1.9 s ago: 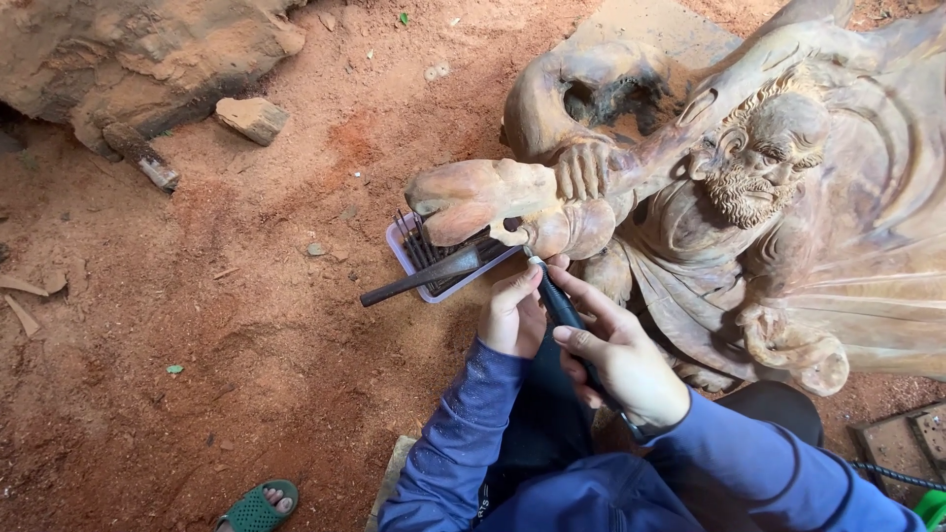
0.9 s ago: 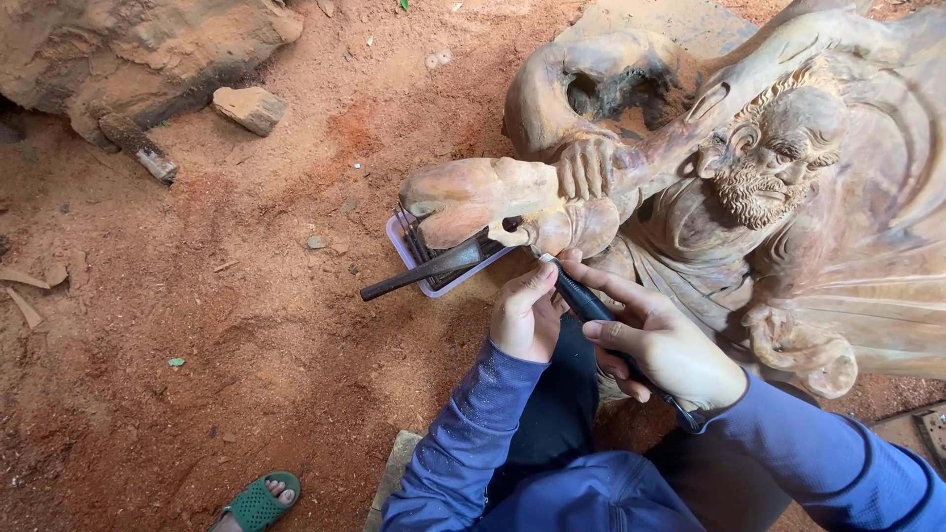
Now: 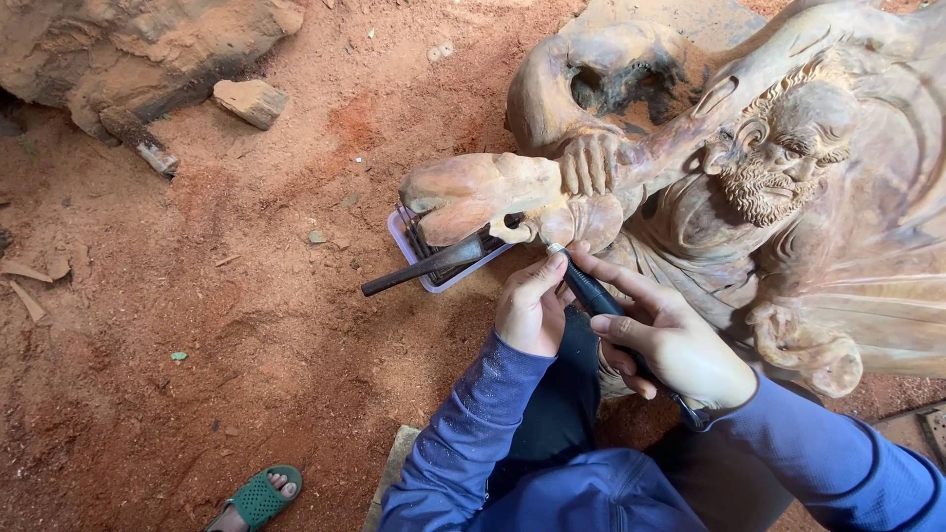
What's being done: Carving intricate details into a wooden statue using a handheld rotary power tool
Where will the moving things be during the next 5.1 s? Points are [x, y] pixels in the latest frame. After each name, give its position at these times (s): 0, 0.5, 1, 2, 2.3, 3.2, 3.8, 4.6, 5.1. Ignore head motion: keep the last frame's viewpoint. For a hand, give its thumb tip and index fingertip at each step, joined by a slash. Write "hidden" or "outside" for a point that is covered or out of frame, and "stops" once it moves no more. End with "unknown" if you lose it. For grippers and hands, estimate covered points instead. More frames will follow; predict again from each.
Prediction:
black handheld rotary carving tool: [597, 299] [602, 299] [602, 277] [592, 245] [592, 242] [603, 250] [602, 247] stops
left hand: [572, 248]/[587, 243] [572, 255]/[594, 248] [560, 246]/[577, 236] [534, 238]/[548, 217] [534, 238]/[549, 218] [545, 240]/[559, 217] [544, 236]/[555, 218] stops
right hand: [595, 323]/[578, 256] [596, 325]/[576, 254] [592, 315]/[561, 243] [601, 263]/[529, 231] [602, 256]/[526, 234] [593, 268]/[535, 238] [597, 263]/[533, 230] stops

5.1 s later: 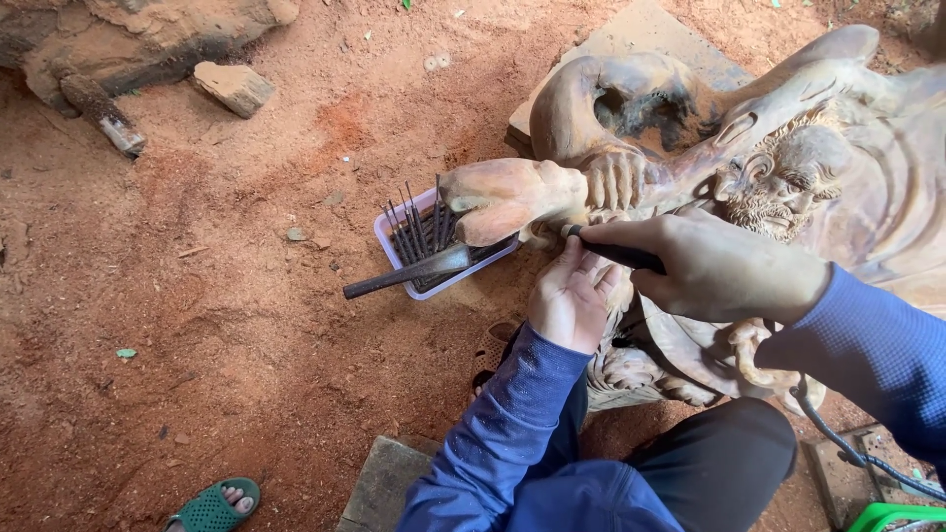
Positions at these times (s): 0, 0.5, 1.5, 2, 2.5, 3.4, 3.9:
black handheld rotary carving tool: [631, 256] [640, 258] [642, 263] [641, 264] [639, 268] [623, 300] [611, 313]
left hand: [571, 239]/[581, 228] [580, 237]/[598, 220] [582, 240]/[608, 218] [578, 242]/[603, 225] [578, 243]/[609, 228] [582, 260]/[605, 241] [596, 270]/[609, 253]
right hand: [645, 269]/[576, 237] [651, 274]/[588, 230] [653, 279]/[593, 236] [650, 283]/[590, 238] [649, 287]/[589, 241] [611, 323]/[601, 258] [596, 338]/[587, 273]

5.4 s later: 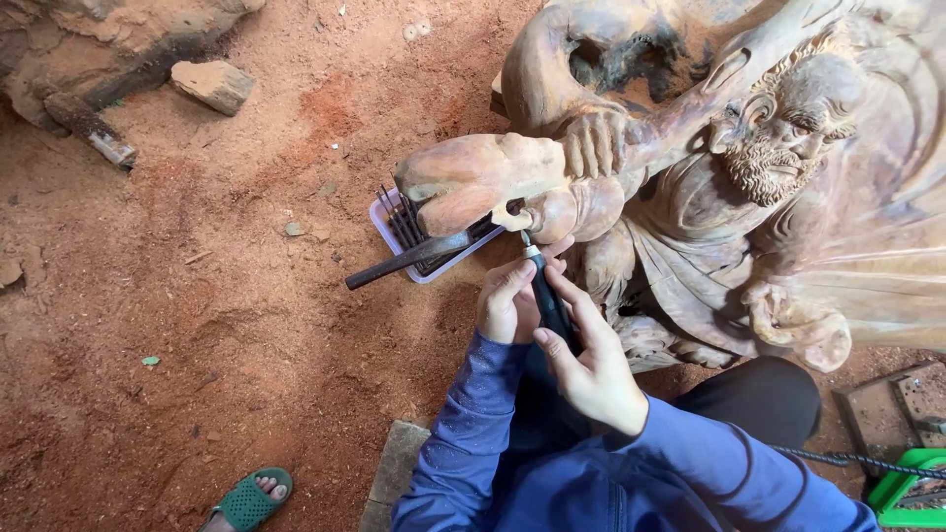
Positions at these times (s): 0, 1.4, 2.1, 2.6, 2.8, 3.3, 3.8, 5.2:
black handheld rotary carving tool: [553, 309] [591, 304] [618, 291] [622, 276] [621, 270] [618, 265] [608, 263] [607, 257]
left hand: [536, 258]/[555, 258] [562, 266]/[582, 261] [580, 251]/[599, 243] [581, 233]/[602, 217] [579, 229]/[603, 214] [570, 220]/[586, 215] [562, 219]/[577, 209] [563, 215]/[584, 205]
right hand: [521, 334]/[513, 270] [581, 326]/[575, 266] [603, 310]/[581, 247] [600, 295]/[579, 232] [601, 294]/[578, 231] [605, 289]/[580, 229] [598, 282]/[567, 223] [597, 276]/[561, 220]

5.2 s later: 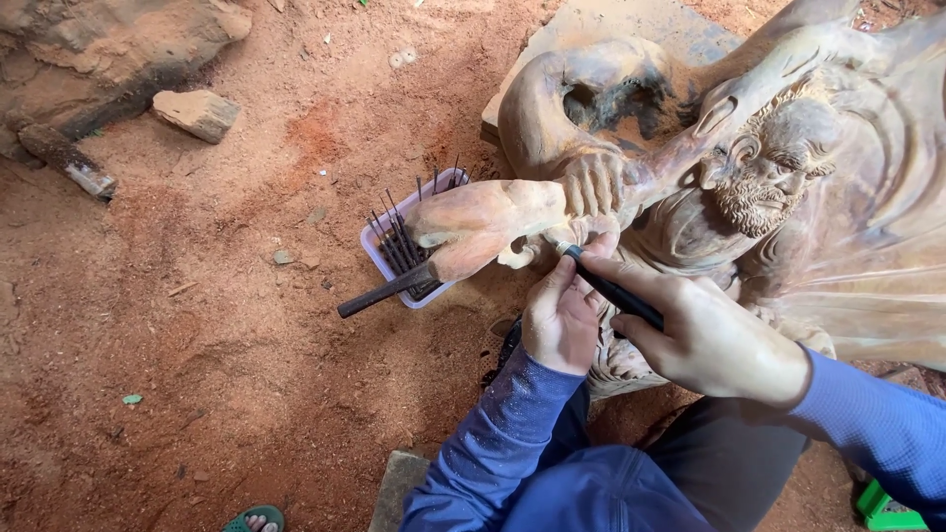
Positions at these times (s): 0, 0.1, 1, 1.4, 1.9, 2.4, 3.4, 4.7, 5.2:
black handheld rotary carving tool: [619, 296] [615, 297] [622, 303] [632, 303] [628, 307] [621, 313] [617, 320] [621, 326] [606, 326]
left hand: [573, 254]/[592, 243] [567, 256]/[582, 246] [575, 257]/[595, 247] [592, 255]/[605, 242] [590, 263]/[607, 249] [589, 269]/[607, 254] [590, 281]/[607, 265] [586, 282]/[603, 271] [569, 286]/[589, 278]
right hand: [612, 316]/[573, 260] [611, 317]/[570, 262] [620, 320]/[586, 258] [622, 324]/[594, 261] [617, 330]/[595, 268] [617, 334]/[599, 272] [611, 342]/[599, 280] [619, 352]/[608, 290] [599, 350]/[576, 291]

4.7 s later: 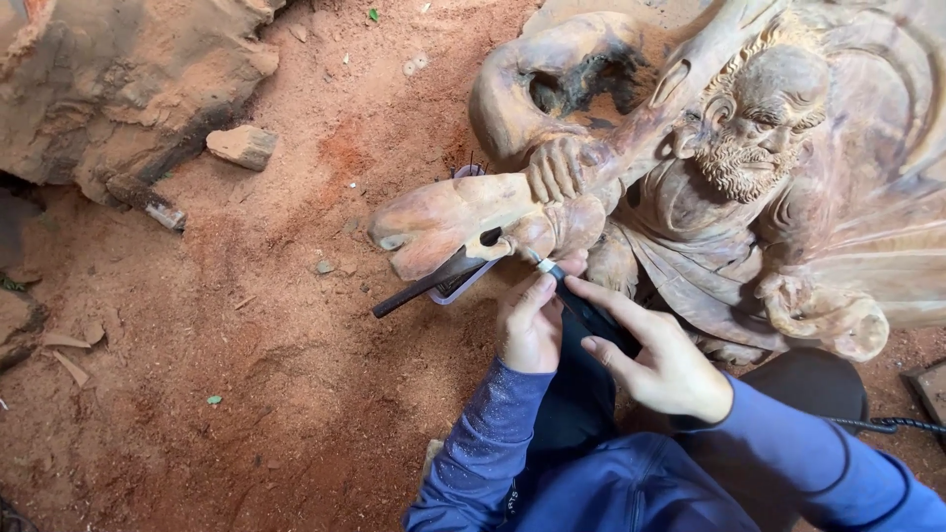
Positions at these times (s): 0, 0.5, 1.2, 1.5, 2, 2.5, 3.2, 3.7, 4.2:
black handheld rotary carving tool: [587, 310] [570, 312] [568, 315] [574, 312] [604, 329] [665, 307] [563, 236] stops
left hand: [552, 270]/[571, 258] [535, 276]/[557, 266] [532, 278]/[550, 270] [539, 275]/[556, 266] [571, 293]/[598, 278] [624, 289]/[647, 266] [522, 244]/[543, 226] [517, 244]/[543, 211] [523, 243]/[547, 211]
right hand: [582, 337]/[565, 276] [560, 336]/[532, 280] [563, 336]/[535, 282] [569, 334]/[540, 279] [595, 359]/[590, 302] [666, 332]/[636, 283] [599, 252]/[534, 251] stops

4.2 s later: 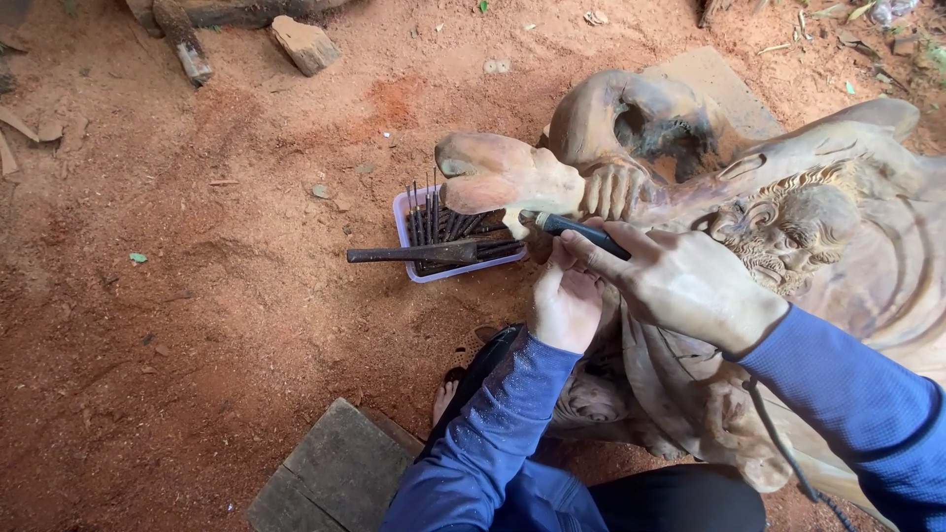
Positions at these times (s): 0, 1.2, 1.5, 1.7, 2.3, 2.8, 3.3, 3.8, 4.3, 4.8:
left hand: [557, 232]/[590, 216] [553, 238]/[582, 229] [557, 234]/[587, 223] [563, 239]/[592, 230] [559, 234]/[584, 228] [569, 244]/[593, 228] [570, 240]/[606, 218] stops
right hand: [620, 266]/[569, 235] [612, 277]/[564, 242] [618, 273]/[572, 242] [622, 269]/[576, 241] [626, 275]/[573, 247] [644, 278]/[579, 236] [638, 266]/[575, 227] stops

